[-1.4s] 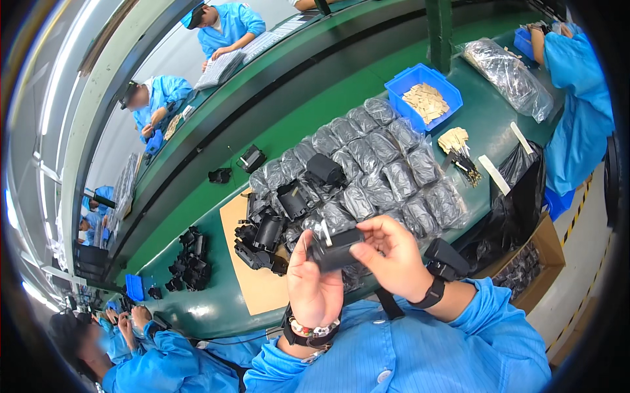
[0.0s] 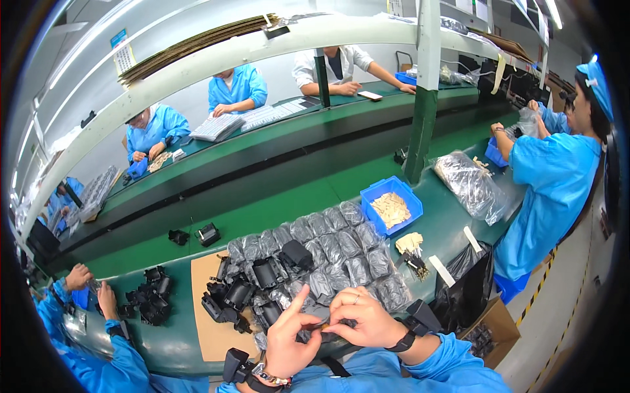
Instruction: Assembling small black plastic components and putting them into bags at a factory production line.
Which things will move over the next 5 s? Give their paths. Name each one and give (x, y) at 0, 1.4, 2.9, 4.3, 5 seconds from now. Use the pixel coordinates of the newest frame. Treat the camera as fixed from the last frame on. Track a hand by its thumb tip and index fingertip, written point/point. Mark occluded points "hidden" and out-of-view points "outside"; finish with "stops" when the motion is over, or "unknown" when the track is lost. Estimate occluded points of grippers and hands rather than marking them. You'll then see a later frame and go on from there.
black plastic housing: (320, 324) (304, 325) (141, 298) hidden hidden
left hand: (318, 329)/(316, 321) (293, 336)/(283, 306) (145, 310)/(137, 305) (233, 341)/(229, 332) (310, 337)/(314, 334)
right hand: (329, 330)/(337, 325) (302, 338)/(298, 309) outside (425, 238)/(426, 238) (319, 344)/(317, 327)

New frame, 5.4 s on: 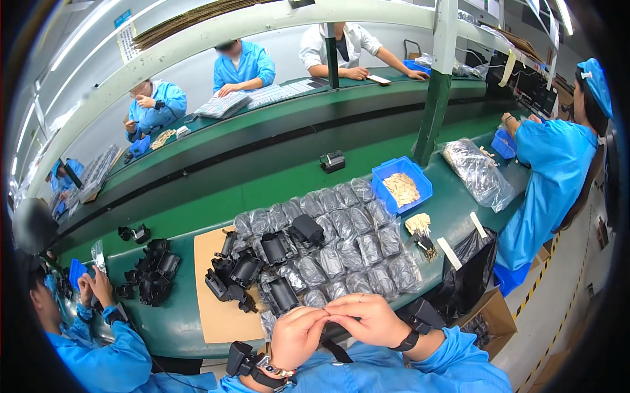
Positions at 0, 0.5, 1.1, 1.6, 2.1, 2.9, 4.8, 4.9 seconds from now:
black plastic housing: (281, 294) (281, 294) (281, 294) (292, 317) (273, 301) (269, 304) (306, 296) (307, 295)
small black part with white strip: hidden hidden (318, 304) (288, 300) (310, 269) (263, 316) hidden hidden
left hand: (324, 317)/(326, 313) (296, 314)/(300, 306) (291, 324)/(288, 319) (294, 327)/(289, 317) (279, 324)/(261, 291) (270, 327)/(254, 293) (315, 317)/(295, 288) (316, 317)/(296, 288)
right hand: (334, 320)/(329, 312) (407, 198)/(408, 188) (319, 308)/(317, 306) (302, 330)/(295, 294) (306, 300)/(310, 281) (280, 326)/(278, 326) (326, 308)/(320, 289) (326, 310)/(321, 294)

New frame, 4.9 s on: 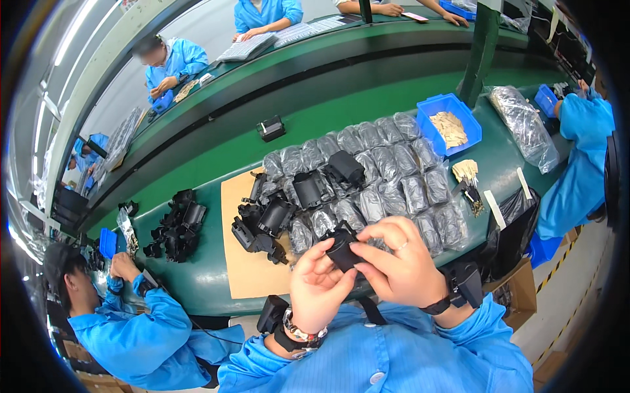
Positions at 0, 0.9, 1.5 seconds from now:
black plastic housing: (344, 248) (364, 252) (356, 260)
left hand: (352, 273)/(331, 238) (367, 274)/(367, 252) (362, 276)/(351, 267)
right hand: (364, 267)/(361, 247) (378, 269)/(386, 260) (446, 196)/(452, 188)

